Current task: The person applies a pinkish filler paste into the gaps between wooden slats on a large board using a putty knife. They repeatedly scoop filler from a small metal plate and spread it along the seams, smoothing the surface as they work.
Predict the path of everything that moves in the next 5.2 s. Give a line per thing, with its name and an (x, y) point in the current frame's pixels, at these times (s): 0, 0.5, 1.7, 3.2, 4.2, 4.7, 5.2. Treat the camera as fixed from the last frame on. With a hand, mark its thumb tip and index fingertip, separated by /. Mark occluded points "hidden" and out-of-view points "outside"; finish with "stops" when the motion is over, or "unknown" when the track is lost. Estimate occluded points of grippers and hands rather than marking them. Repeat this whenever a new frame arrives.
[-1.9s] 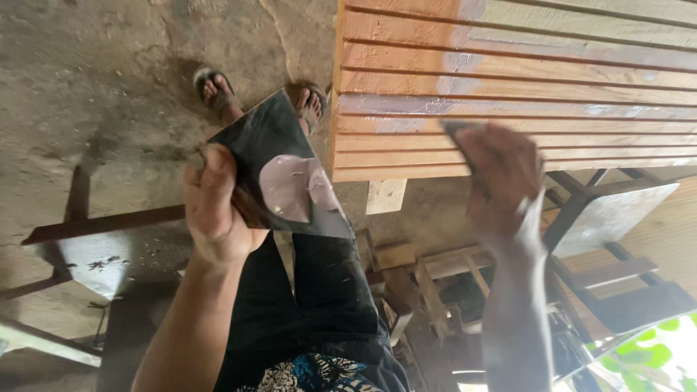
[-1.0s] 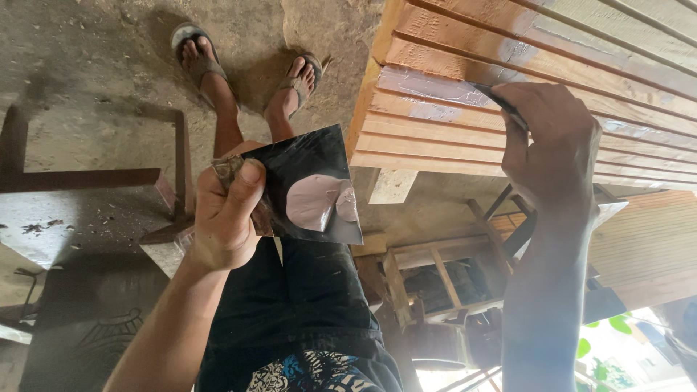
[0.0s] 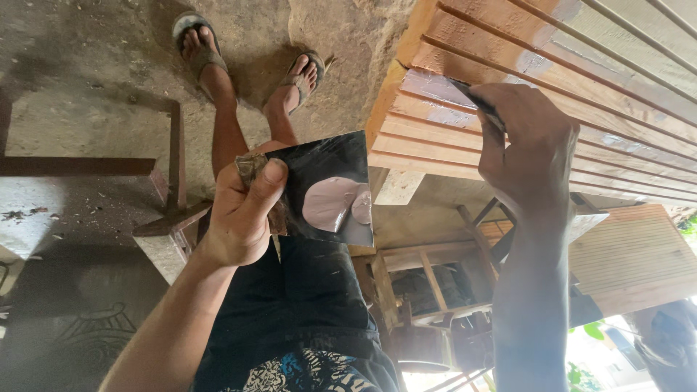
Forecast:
dark metal plate with pink filler: (316, 191) (313, 193) (299, 190) (308, 188) (282, 191) (298, 193) (303, 188)
flat metal putty scraper: (477, 101) (456, 95) (424, 87) (453, 97) (478, 101) (478, 102) (490, 105)
left hand: (274, 169)/(306, 178) (273, 170)/(294, 194) (256, 168)/(292, 176) (267, 163)/(290, 187) (234, 181)/(269, 139) (250, 172)/(279, 184) (257, 170)/(280, 188)
right hand: (486, 111)/(479, 93) (465, 103)/(459, 89) (440, 95)/(431, 78) (471, 104)/(455, 88) (511, 132)/(467, 90) (516, 136)/(471, 91) (526, 138)/(485, 94)

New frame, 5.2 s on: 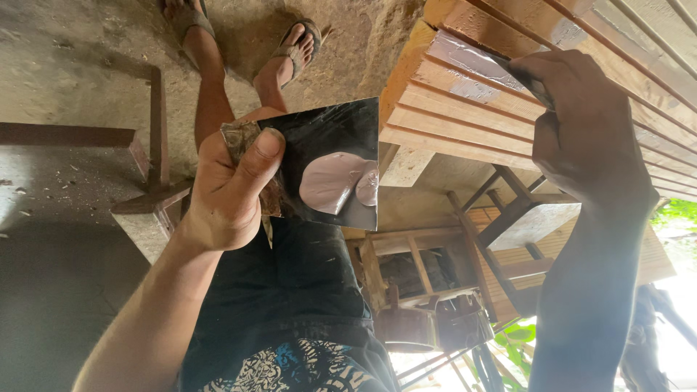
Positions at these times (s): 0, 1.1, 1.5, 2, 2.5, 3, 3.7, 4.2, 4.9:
dark metal plate with pink filler: (318, 163) (334, 160) (344, 159) (346, 144) (450, 159) (396, 131) (346, 162) (354, 173) (338, 149)
flat metal putty scraper: (525, 78) (556, 91) (566, 99) (595, 116) (541, 235) (563, 115) (529, 87) (544, 93) (565, 101)
left hand: (268, 139)/(290, 162) (290, 135)/(313, 116) (303, 127)/(329, 143) (305, 117)/(335, 121) (416, 149)/(429, 133) (348, 91)/(365, 114) (309, 130)/(314, 164) (322, 140)/(335, 166) (305, 115)/(304, 152)
right hand: (560, 117)/(522, 66) (584, 126)/(559, 75) (590, 128)/(568, 84) (608, 124)/(600, 96) (498, 245)/(572, 244) (582, 134)/(571, 98) (551, 106)/(534, 72) (561, 112)/(542, 75) (583, 122)/(573, 88)

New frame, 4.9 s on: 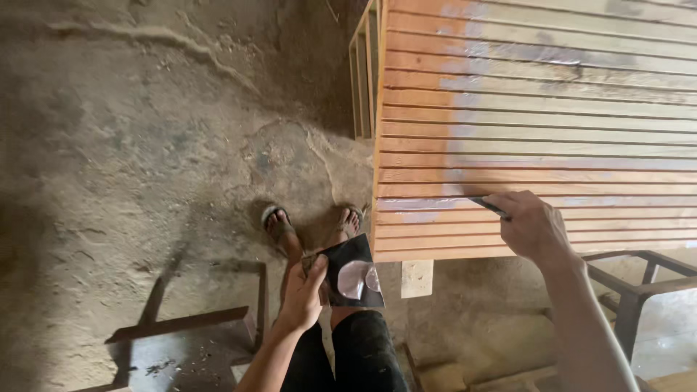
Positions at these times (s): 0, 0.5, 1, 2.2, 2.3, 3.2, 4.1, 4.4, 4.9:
dark metal plate with pink filler: (348, 272) (378, 268) (417, 347) (323, 334) (317, 331) (288, 289) (244, 377) (246, 366) (248, 376)
flat metal putty scraper: (489, 206) (522, 306) (509, 390) (499, 249) (499, 253) (486, 282) (435, 217) (430, 227) (423, 219)
left hand: (324, 257)/(330, 279) (342, 265)/(363, 254) (372, 344)/(410, 318) (272, 327)/(309, 299) (264, 326)/(303, 300) (232, 302)/(250, 277) (169, 387)/(220, 342) (180, 371)/(227, 338) (181, 380)/(230, 336)
right hand: (508, 214)/(489, 197) (523, 338)/(542, 309) outside (547, 268)/(511, 226) (548, 273)/(508, 226) (539, 312)/(493, 259) (411, 235)/(441, 217) (408, 246)/(437, 227) (398, 235)/(432, 216)

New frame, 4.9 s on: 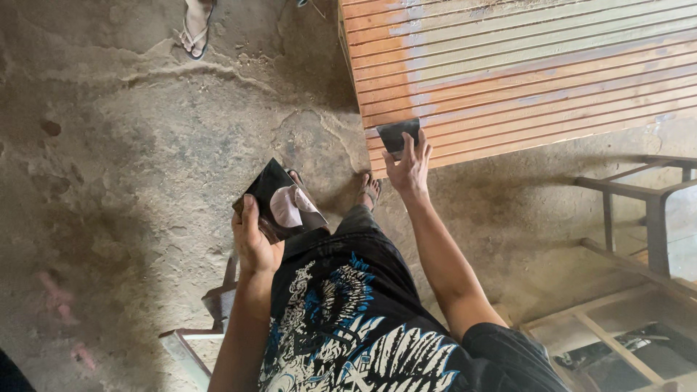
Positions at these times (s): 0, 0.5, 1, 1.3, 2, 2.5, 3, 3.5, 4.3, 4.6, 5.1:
dark metal plate with pink filler: (280, 203) (282, 205) (274, 207) (281, 207) (291, 203) (306, 177) (241, 181) (261, 197) (337, 186) (374, 182) (356, 118)
flat metal putty scraper: (400, 137) (399, 140) (387, 149) (401, 139) (406, 136) (426, 135) (350, 129) (316, 207) (425, 171) (450, 188) (456, 165)
left hand: (246, 197)/(267, 183) (250, 199)/(268, 190) (243, 201)/(263, 188) (250, 200)/(269, 190) (259, 196)/(277, 188) (272, 176)/(291, 170) (192, 188)/(208, 166) (223, 208)/(256, 188) (309, 163)/(326, 170) (359, 154)/(370, 164) (333, 90)/(343, 104)
right hand: (385, 154)/(405, 133) (383, 158)/(406, 136) (375, 167)/(394, 145) (387, 156)/(408, 135) (392, 156)/(411, 134) (447, 147)/(419, 135) (361, 140)/(361, 101) (329, 210)/(298, 209) (425, 173)/(403, 159) (466, 209)/(434, 194) (471, 169)/(445, 156)

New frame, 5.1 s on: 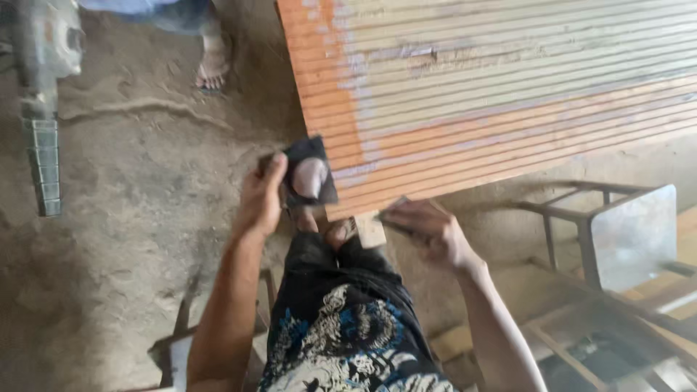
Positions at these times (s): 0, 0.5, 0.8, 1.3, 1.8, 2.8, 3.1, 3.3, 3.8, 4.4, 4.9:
dark metal plate with pink filler: (305, 173) (339, 165) (381, 187) (361, 182) (372, 173) (374, 188) (377, 186) (376, 188) (378, 189) stops
flat metal putty scraper: (399, 218) (446, 119) (453, 76) (446, 68) (447, 72) (439, 52) stops
left hand: (281, 149)/(292, 160) (320, 157)/(328, 158) (360, 177)/(368, 183) (337, 178)/(346, 183) (351, 166)/(359, 171) (350, 185)/(363, 190) (353, 182)/(367, 186) (352, 183)/(367, 190) (353, 186)/(366, 200) (358, 183)/(368, 195) (359, 183)/(371, 193)
right hand: (412, 221)/(388, 210) (448, 125)/(446, 113) (454, 90)/(447, 70) (440, 81)/(436, 61) (452, 81)/(443, 67) (452, 53)/(437, 50) (455, 53)/(438, 51) (454, 54)/(437, 51) (449, 53)/(431, 54) stops

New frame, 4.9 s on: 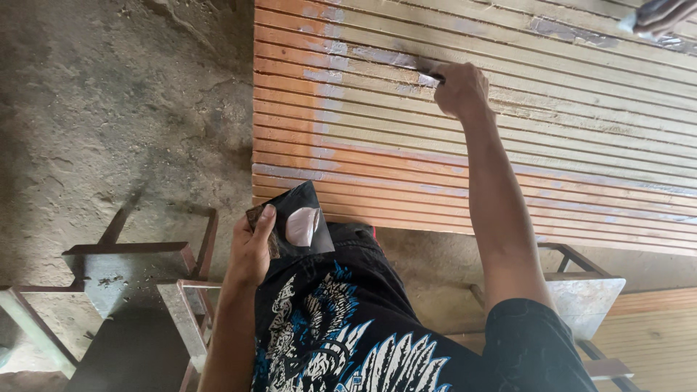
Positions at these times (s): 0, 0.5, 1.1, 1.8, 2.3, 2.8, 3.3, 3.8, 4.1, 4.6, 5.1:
dark metal plate with pink filler: (294, 222) (295, 223) (297, 225) (324, 196) (311, 223) (305, 236) (317, 220) (355, 198) (322, 159) (249, 208) (267, 201)
flat metal putty scraper: (435, 75) (441, 97) (442, 97) (377, 218) (444, 106) (432, 87) (434, 97) (402, 208) (389, 194) (410, 107) (409, 103)
left hand: (268, 210)/(281, 223) (269, 211)/(284, 224) (271, 215)/(287, 220) (296, 187)/(309, 196) (275, 214)/(295, 207) (274, 239)/(291, 225) (291, 204)/(305, 197) (348, 171)/(350, 177) (293, 144)/(302, 143) (221, 203)/(231, 199) (241, 193)/(254, 194)
right hand: (448, 88)/(430, 74) (434, 118)/(430, 90) (441, 122)/(431, 96) (390, 255)/(380, 233) (448, 115)/(435, 104) (447, 102)/(426, 83) (443, 106)/(423, 92) (395, 242)/(380, 224) (392, 208)/(378, 201) (404, 126)/(400, 98) (399, 123)/(401, 96)

